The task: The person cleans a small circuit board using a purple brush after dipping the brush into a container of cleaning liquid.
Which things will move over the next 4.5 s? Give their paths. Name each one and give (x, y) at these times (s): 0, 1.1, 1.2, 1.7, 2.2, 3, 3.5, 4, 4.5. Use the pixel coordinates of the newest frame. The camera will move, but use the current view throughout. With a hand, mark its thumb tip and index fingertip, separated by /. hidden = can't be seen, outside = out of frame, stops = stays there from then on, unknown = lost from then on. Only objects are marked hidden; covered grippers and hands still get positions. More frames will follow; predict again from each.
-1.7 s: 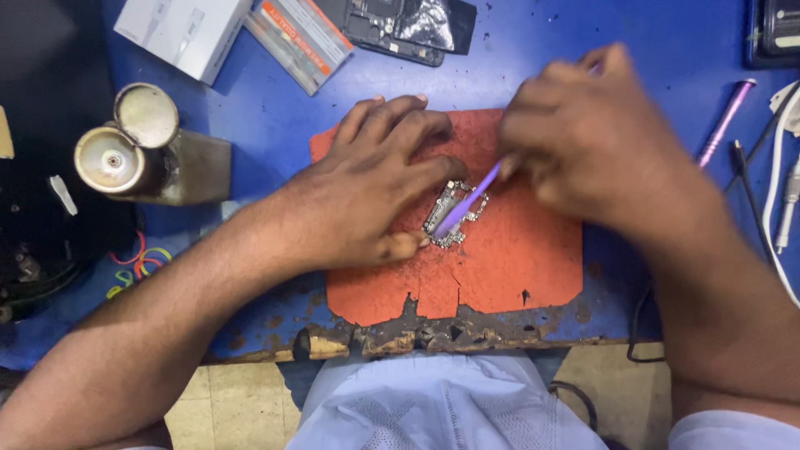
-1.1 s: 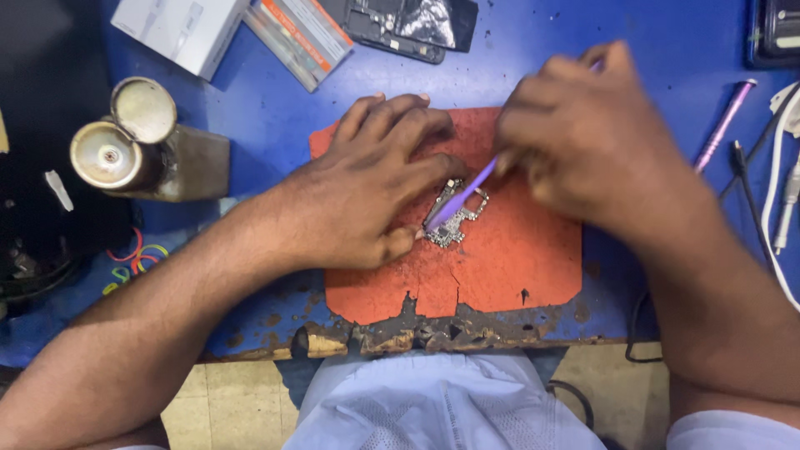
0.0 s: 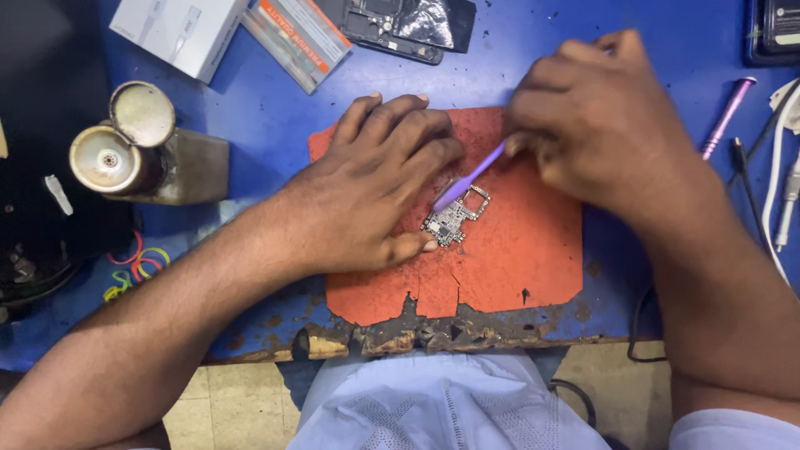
purple toothbrush: (488, 161) (473, 183) (486, 169) (479, 191) (500, 169) (486, 192) (496, 181) (499, 178) (492, 188)
left hand: (419, 244)/(456, 148) (420, 248)/(454, 154) (417, 246)/(453, 161) (429, 227)/(468, 172) (418, 218)/(461, 172) stops
right hand: (521, 141)/(523, 133) (513, 166)/(503, 159) (521, 147)/(523, 145) (518, 166)/(514, 166) (536, 144)/(532, 141) (533, 169)/(516, 167) (537, 153)/(532, 154) (544, 152)/(533, 147) (536, 164)/(520, 164)

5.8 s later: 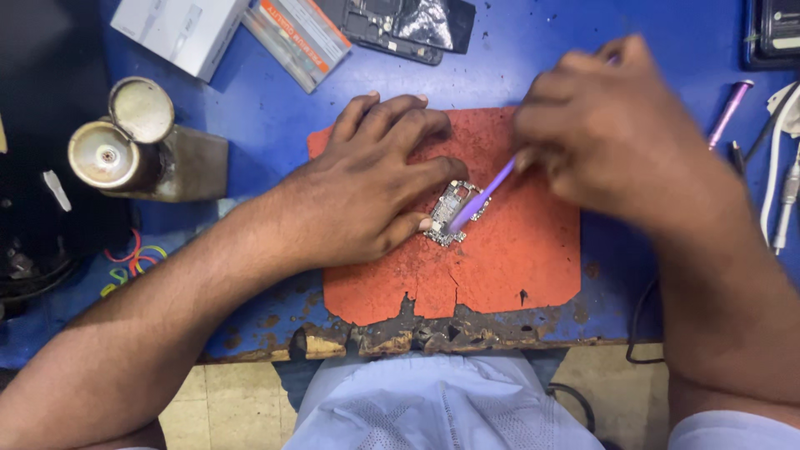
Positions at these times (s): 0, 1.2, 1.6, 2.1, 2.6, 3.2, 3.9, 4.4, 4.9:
purple toothbrush: (498, 180) (497, 182) (501, 163) (473, 197) (500, 160) (481, 179) (494, 165) (474, 189) (492, 167)
left hand: (421, 220)/(460, 173) (418, 216)/(459, 171) (418, 216)/(458, 171) (421, 217)/(460, 169) (417, 212)/(457, 169) (420, 215)/(459, 168) (421, 199)/(459, 170) stops
right hand: (536, 154)/(532, 149) (535, 154)/(528, 152) (534, 140)/(541, 129) (510, 177)/(505, 175) (535, 141)/(540, 131) (530, 156)/(518, 158) (538, 143)/(530, 142) (509, 166)/(505, 164) (536, 143)/(526, 140)

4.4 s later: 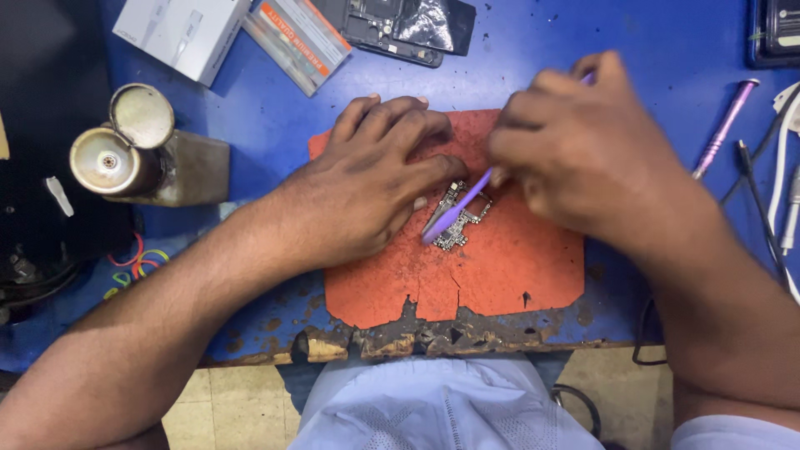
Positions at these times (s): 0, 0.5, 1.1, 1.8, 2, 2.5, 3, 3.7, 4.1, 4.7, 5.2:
purple toothbrush: (475, 189) (494, 167) (472, 191) (483, 184) (477, 187) (499, 169) (481, 203) (480, 200) (484, 194) (478, 202) (501, 175)
right hand: (510, 166)/(507, 163) (538, 142)/(528, 139) (522, 166)/(504, 165) (529, 157)/(516, 162) (531, 161)/(509, 161) (547, 142)/(533, 140) (513, 181)/(508, 179) (513, 178)/(512, 175) (528, 170)/(516, 168) (520, 178)/(510, 176) (529, 154)/(531, 141)

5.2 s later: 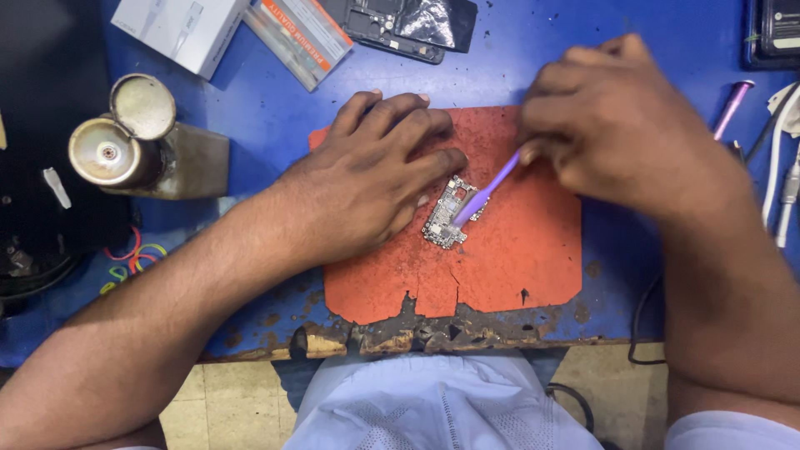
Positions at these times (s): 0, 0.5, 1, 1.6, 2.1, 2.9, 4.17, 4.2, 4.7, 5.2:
purple toothbrush: (502, 174) (487, 192) (511, 168) (469, 118) (242, 118) (159, 134) (511, 174) (513, 175) (518, 175) (509, 178)
left hand: (427, 198)/(455, 160) (419, 202)/(458, 155) (428, 198)/(456, 159) (420, 203)/(453, 162) (411, 208)/(444, 163) (407, 187)/(416, 178) (419, 205)/(448, 170) (419, 205)/(448, 169) (417, 206)/(453, 165) (404, 183)/(423, 151)
right hand: (531, 154)/(532, 141) (531, 170)/(522, 170) (547, 144)/(541, 140) (488, 125)/(506, 98) (338, 128)/(318, 104) (275, 149)/(245, 127) (538, 156)/(546, 127) (536, 167)/(543, 136) (552, 169)/(559, 140) (539, 162)/(549, 140)

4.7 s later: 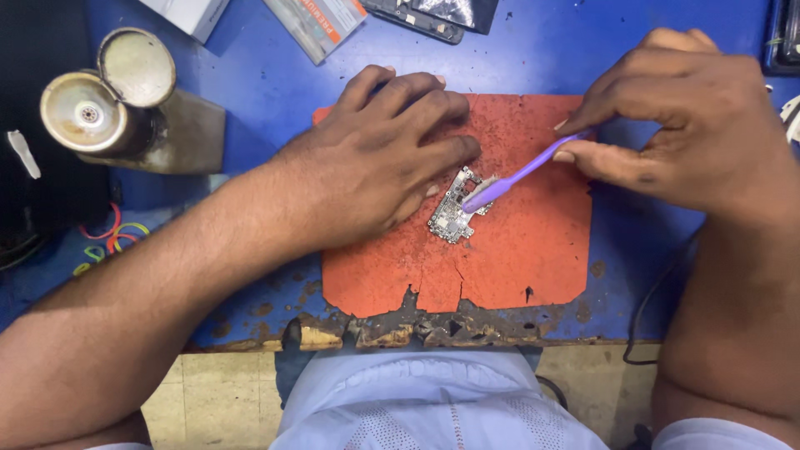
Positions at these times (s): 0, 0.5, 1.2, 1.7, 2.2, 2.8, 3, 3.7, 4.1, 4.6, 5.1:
purple toothbrush: (534, 164) (522, 167) (518, 172) (499, 195) (516, 176) (518, 163) (486, 194) (489, 180) (506, 156) (484, 178) (507, 155)
left hand: (426, 192)/(467, 149) (413, 167)/(435, 132) (424, 146)/(434, 115) (427, 149)/(437, 116) (424, 149)/(440, 113) (424, 149)/(439, 113) (428, 146)/(441, 110) (423, 149)/(440, 110) (423, 148)/(441, 111) (429, 145)/(442, 110) (422, 148)/(442, 107)
right hand: (570, 159)/(581, 128) (556, 152)/(569, 128) (540, 159)/(561, 139) (528, 181)/(545, 154) (536, 161)/(556, 136) (532, 141)/(560, 119) (515, 186)/(535, 160) (520, 173)/(542, 145) (521, 144)/(551, 128) (507, 164)/(538, 148) (527, 140)/(561, 128)

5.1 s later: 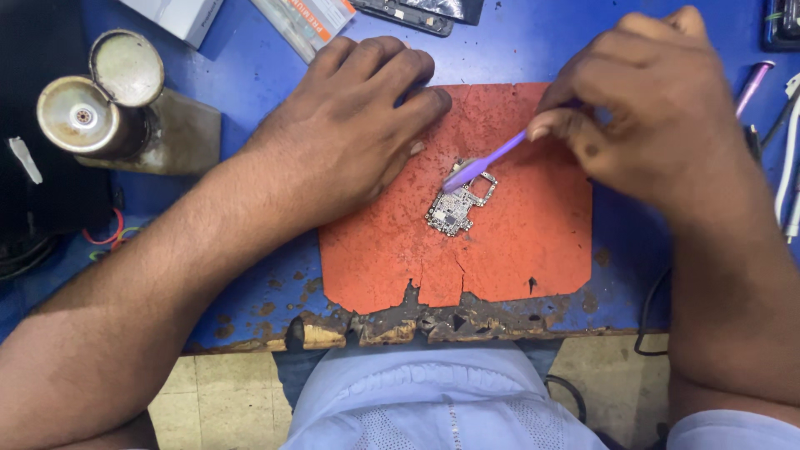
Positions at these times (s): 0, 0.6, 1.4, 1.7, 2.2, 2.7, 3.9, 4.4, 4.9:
purple toothbrush: (504, 149) (513, 141) (513, 139) (504, 148) (516, 144) (520, 151) (525, 158) (533, 160) (506, 174)
right hand: (523, 133)/(557, 119) (532, 122)/(563, 109) (546, 119)/(571, 108) (538, 128)/(563, 119) (534, 128)/(563, 110) (552, 131)/(571, 118) (549, 137)/(568, 121) (559, 140)/(576, 122) (537, 151)/(550, 137)

